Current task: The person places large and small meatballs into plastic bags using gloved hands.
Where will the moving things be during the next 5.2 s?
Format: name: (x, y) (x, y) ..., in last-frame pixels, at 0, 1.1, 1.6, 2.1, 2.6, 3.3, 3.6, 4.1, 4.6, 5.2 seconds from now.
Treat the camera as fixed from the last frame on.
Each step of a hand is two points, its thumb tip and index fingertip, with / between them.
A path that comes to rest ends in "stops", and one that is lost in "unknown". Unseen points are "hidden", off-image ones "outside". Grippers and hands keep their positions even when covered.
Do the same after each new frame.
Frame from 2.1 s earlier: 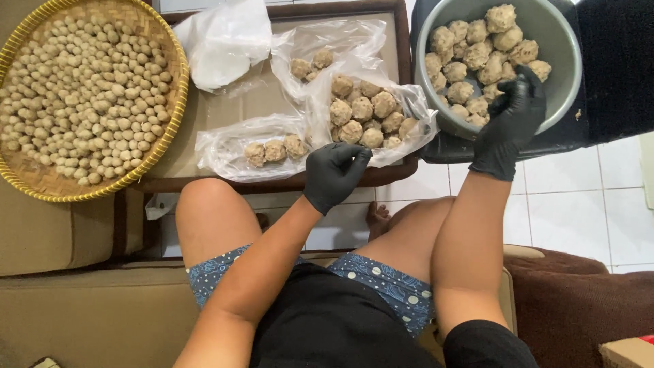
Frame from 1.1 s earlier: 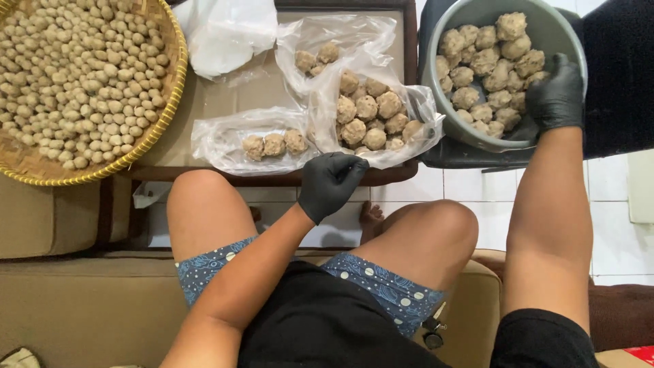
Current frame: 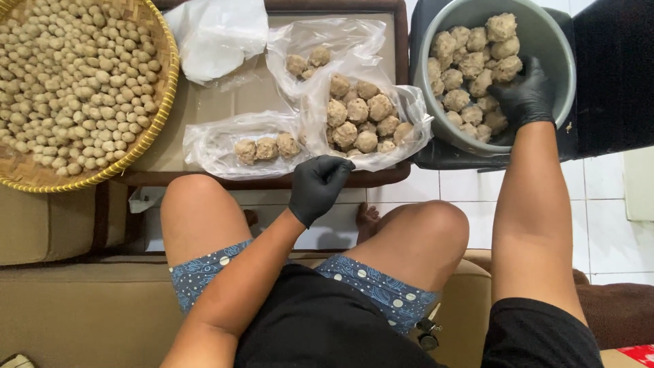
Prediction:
large meatball: (508, 68) (502, 72) (458, 67) (373, 103) (359, 105) (352, 106) (346, 112) (355, 118) (355, 119) (376, 109)
left hand: (346, 166)/(351, 167) (346, 174)/(350, 173) (349, 174)/(352, 172) (355, 133)/(342, 99) (351, 121)/(341, 93) (351, 119)/(339, 89) (337, 111)/(347, 96) (337, 115)/(358, 109) (340, 120)/(352, 110) (339, 122)/(352, 107)
right hand: (488, 83)/(512, 59) (488, 69)/(492, 64) (474, 71)/(475, 33) (371, 114)/(388, 79) (353, 125)/(368, 82) (345, 120)/(361, 84) (335, 131)/(354, 89) (339, 137)/(357, 96) (339, 139)/(354, 96) (360, 122)/(375, 86)

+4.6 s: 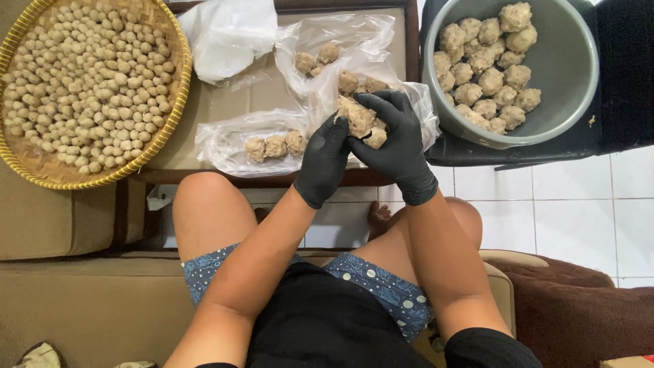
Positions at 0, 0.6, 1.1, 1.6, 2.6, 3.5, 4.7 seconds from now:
large meatball: (356, 117) (375, 105) (347, 123) (275, 122) (245, 149) (231, 145) (232, 143)
left hand: (346, 119)/(358, 108) (344, 120)/(358, 105) (339, 107)/(354, 90) (282, 133)/(272, 102) (247, 160)/(242, 136) (225, 142)/(228, 126) (224, 122)/(227, 118)
right hand: (344, 137)/(358, 94) (365, 120)/(379, 84) (359, 132)/(372, 78) (378, 109)/(384, 84) (390, 91)/(388, 76) (398, 90)/(396, 78) (477, 81)/(490, 77)

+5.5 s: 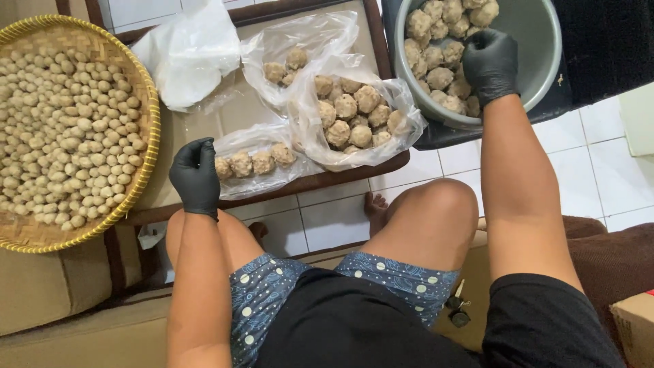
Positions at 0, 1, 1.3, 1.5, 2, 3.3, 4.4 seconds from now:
large meatball: hidden (312, 121) (260, 158) (232, 178) (219, 180) (243, 176) (230, 179)
left hand: (207, 146)/(209, 141) (255, 164)/(253, 159) (245, 166)/(253, 153) (219, 169)/(236, 151) (208, 167)/(222, 161) (248, 184)/(238, 167) (228, 170)/(237, 165)
right hand: (473, 43)/(464, 52) (319, 128)/(302, 96) (251, 179)/(255, 136) (229, 195)/(220, 158) (222, 202)/(211, 165) (241, 187)/(245, 154) (230, 198)/(211, 167)

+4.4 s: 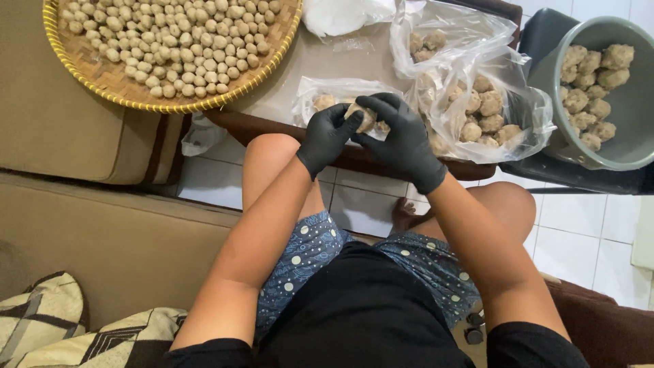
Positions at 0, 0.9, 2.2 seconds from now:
large meatball: (360, 117) (364, 119) (343, 85)
left hand: (362, 108)/(364, 109) (321, 110)/(315, 105) (323, 96)/(324, 68)
right hand: (353, 135)/(359, 96) (358, 132)/(363, 104) (341, 92)/(349, 75)

